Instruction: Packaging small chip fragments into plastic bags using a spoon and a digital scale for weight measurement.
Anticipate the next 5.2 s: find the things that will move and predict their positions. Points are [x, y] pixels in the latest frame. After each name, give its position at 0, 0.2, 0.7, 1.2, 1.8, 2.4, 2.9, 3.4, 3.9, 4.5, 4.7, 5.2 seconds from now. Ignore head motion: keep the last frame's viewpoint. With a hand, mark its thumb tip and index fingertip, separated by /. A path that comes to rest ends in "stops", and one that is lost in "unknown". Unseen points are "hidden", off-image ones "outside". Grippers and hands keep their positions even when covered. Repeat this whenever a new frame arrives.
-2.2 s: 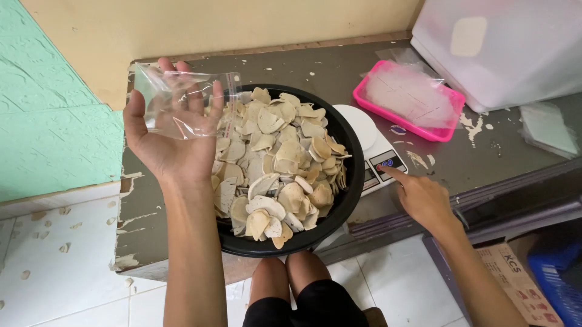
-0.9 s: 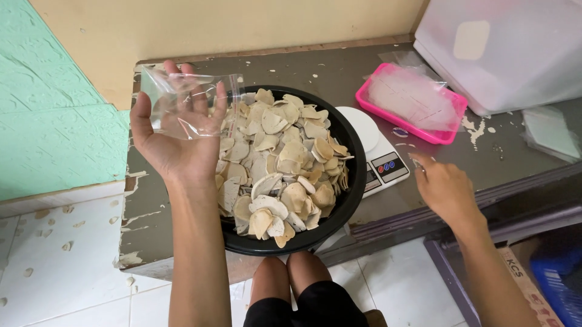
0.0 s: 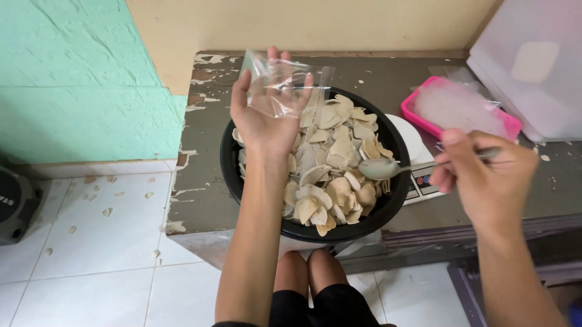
small clear plastic bag: [284, 87] [283, 86] [283, 93] [278, 93] [277, 94] [284, 96] [290, 96] [327, 72] [315, 75] [299, 74] stops
metal spoon: [426, 164] [409, 159] [380, 147] [404, 121] [317, 74] [436, 124] [422, 129] [394, 127] [377, 127] [417, 93] [402, 65] [351, 58]
left hand: [250, 73]/[260, 54] [251, 75]/[260, 59] [251, 79]/[264, 74] [244, 81]/[259, 73] [248, 82]/[267, 67] [246, 84]/[261, 69] [251, 86]/[271, 69] [286, 54]/[302, 43] [277, 61]/[286, 49] [263, 63]/[270, 54] [260, 63]/[280, 52] [261, 68]/[293, 55]
right hand: [447, 133]/[435, 156] [427, 134]/[414, 154] [417, 126]/[393, 146] [446, 93]/[422, 117] [325, 37]/[321, 72] [471, 81]/[443, 120] [462, 86]/[435, 121] [427, 91]/[406, 121] [406, 104]/[388, 122] [467, 61]/[442, 82] [447, 30]/[423, 53] [365, 26]/[354, 55]

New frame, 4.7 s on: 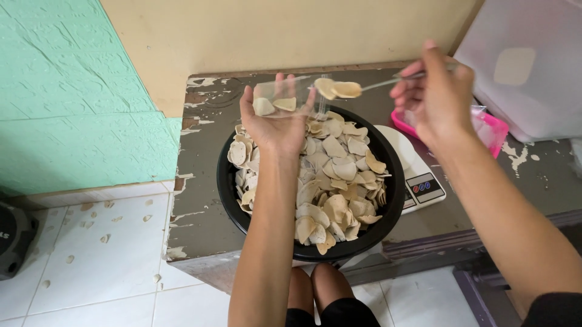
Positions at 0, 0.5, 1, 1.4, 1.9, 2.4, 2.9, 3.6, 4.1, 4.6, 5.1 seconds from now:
metal spoon: [387, 83] [336, 82] [411, 118] [404, 129] [382, 139] [381, 132] [386, 116] [327, 76] [418, 160] [407, 166] [373, 163]
left hand: [249, 89]/[268, 76] [251, 93]/[281, 78] [250, 94]/[273, 77] [249, 93]/[271, 83] [249, 93]/[268, 85] [249, 94]/[266, 86] [241, 96]/[262, 86] [247, 95]/[271, 81] [247, 97]/[264, 83] [246, 97]/[263, 83] [245, 96]/[260, 94]
right hand: [425, 49]/[405, 71] [346, 54]/[339, 79] [437, 84]/[419, 106] [430, 92]/[408, 126] [417, 104]/[389, 131] [417, 101]/[389, 124] [429, 80]/[398, 106] [334, 38]/[327, 64] [440, 107]/[430, 148] [436, 125]/[418, 161] [399, 134]/[378, 161]

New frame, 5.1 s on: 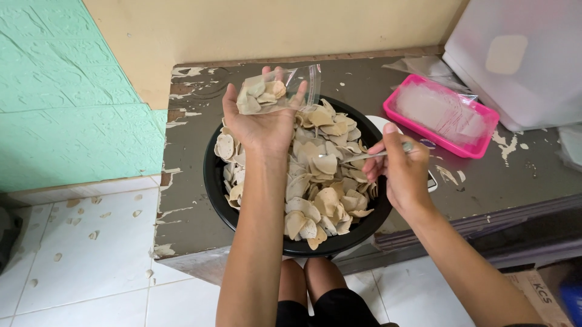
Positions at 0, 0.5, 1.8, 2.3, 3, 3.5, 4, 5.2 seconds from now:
small clear plastic bag: [276, 91] [276, 90] [277, 92] [272, 89] [274, 85] [264, 82] [263, 76] [307, 51]
metal spoon: [366, 155] [363, 152] [358, 79] [324, 70] [323, 72] [363, 58] [365, 149] [358, 159]
left hand: [231, 86]/[247, 84] [231, 86]/[248, 87] [237, 88]/[260, 72] [233, 88]/[255, 73] [232, 85]/[270, 63] [220, 86]/[246, 62] [218, 89]/[244, 61] [263, 68]/[281, 53]
right hand: [391, 125]/[371, 153] [390, 120]/[369, 147] [385, 37]/[367, 67] [329, 25]/[327, 58] [322, 28]/[321, 70] [406, 2]/[377, 45] [379, 113]/[385, 112] [319, 54]/[317, 40]

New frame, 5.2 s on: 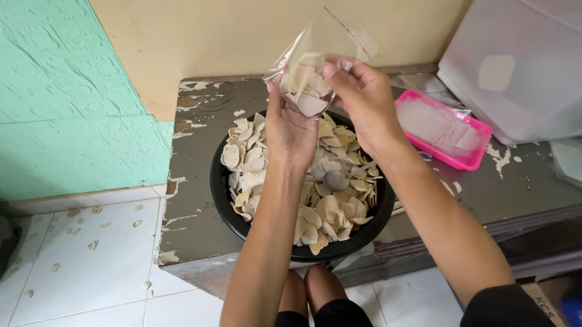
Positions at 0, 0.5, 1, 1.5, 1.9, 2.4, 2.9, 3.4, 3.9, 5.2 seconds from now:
small clear plastic bag: [314, 71] [315, 68] [391, 59] [412, 125] [386, 141] [387, 146] [387, 146] [388, 145] [431, 83] [289, 102]
metal spoon: [358, 169] [358, 169] [358, 169] [358, 169] [358, 169] [358, 169] [358, 169] [358, 169] [358, 169] [388, 143]
left hand: [272, 85]/[288, 71] [302, 86]/[304, 75] [277, 89]/[286, 77] [275, 92]/[276, 82] [279, 97]/[278, 84] [267, 97]/[269, 87] [258, 103]/[267, 87] [263, 97]/[266, 86] [295, 86]/[288, 77] [238, 110]/[260, 90]
right hand: [325, 73]/[323, 61] [334, 63]/[327, 62] [416, 40]/[404, 46] [425, 122]/[419, 124] [392, 134]/[389, 134] [448, 143]/[447, 135] [462, 157]/[455, 151] [401, 133]/[399, 134] [445, 75]/[440, 74] [416, 120]/[404, 125]

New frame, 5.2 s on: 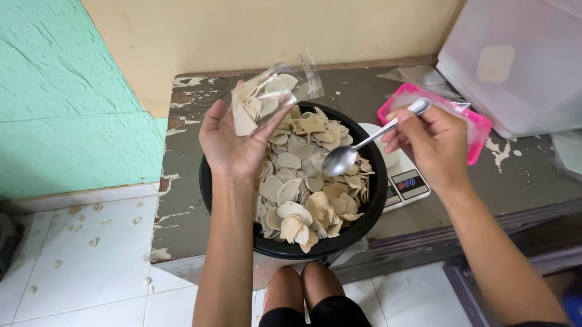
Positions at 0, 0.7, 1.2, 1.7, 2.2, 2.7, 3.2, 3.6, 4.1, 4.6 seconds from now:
small clear plastic bag: [271, 94] [275, 100] [268, 96] [265, 98] [265, 105] [269, 106] [262, 107] [250, 103] [248, 101] [257, 98]
metal spoon: [375, 135] [340, 136] [346, 128] [340, 128] [386, 75] [341, 69] [321, 56] [333, 74] [328, 78] [309, 64]
left hand: [219, 103]/[244, 82] [235, 107]/[249, 95] [217, 108]/[241, 92] [218, 113]/[238, 99] [227, 112]/[239, 95] [232, 112]/[247, 97] [233, 114]/[245, 99] [226, 111]/[239, 95] [221, 112]/[238, 99] [227, 110]/[242, 92]
right hand: [401, 111]/[389, 117] [359, 124]/[348, 128] [368, 117]/[358, 120] [366, 115]/[355, 120] [420, 60]/[405, 64] [363, 51]/[352, 55] [342, 30]/[334, 38] [358, 56]/[347, 62] [361, 62]/[353, 66] [328, 43]/[319, 49]

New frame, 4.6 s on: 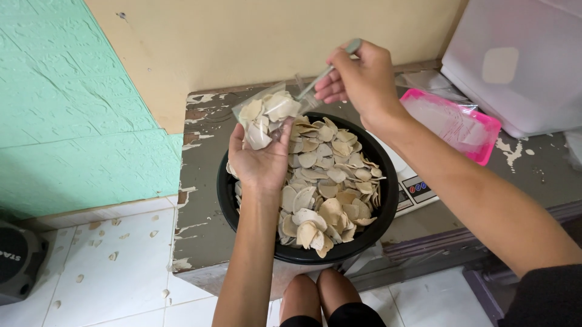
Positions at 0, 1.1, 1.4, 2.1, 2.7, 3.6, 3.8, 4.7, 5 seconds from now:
small clear plastic bag: [270, 113] [267, 104] [266, 98] [304, 91] [370, 80] [380, 144] [382, 148] stops
metal spoon: [318, 79] [358, 152] [349, 160] [341, 166] stops
left hand: [242, 125]/[255, 107] [238, 118]/[259, 112] [244, 117]/[260, 117] [284, 107]/[288, 103] [279, 115]/[282, 105] [274, 122]/[282, 112] [273, 123]/[281, 112] [268, 127]/[275, 115] [268, 128]/[275, 115]
right hand: [335, 58]/[326, 65] [380, 133]/[375, 134] [372, 135]/[378, 121] [326, 78]/[312, 73] [406, 67]/[391, 68] [389, 130]/[386, 127] [390, 133]/[387, 130] [426, 126]/[419, 122] [402, 125]/[401, 125]

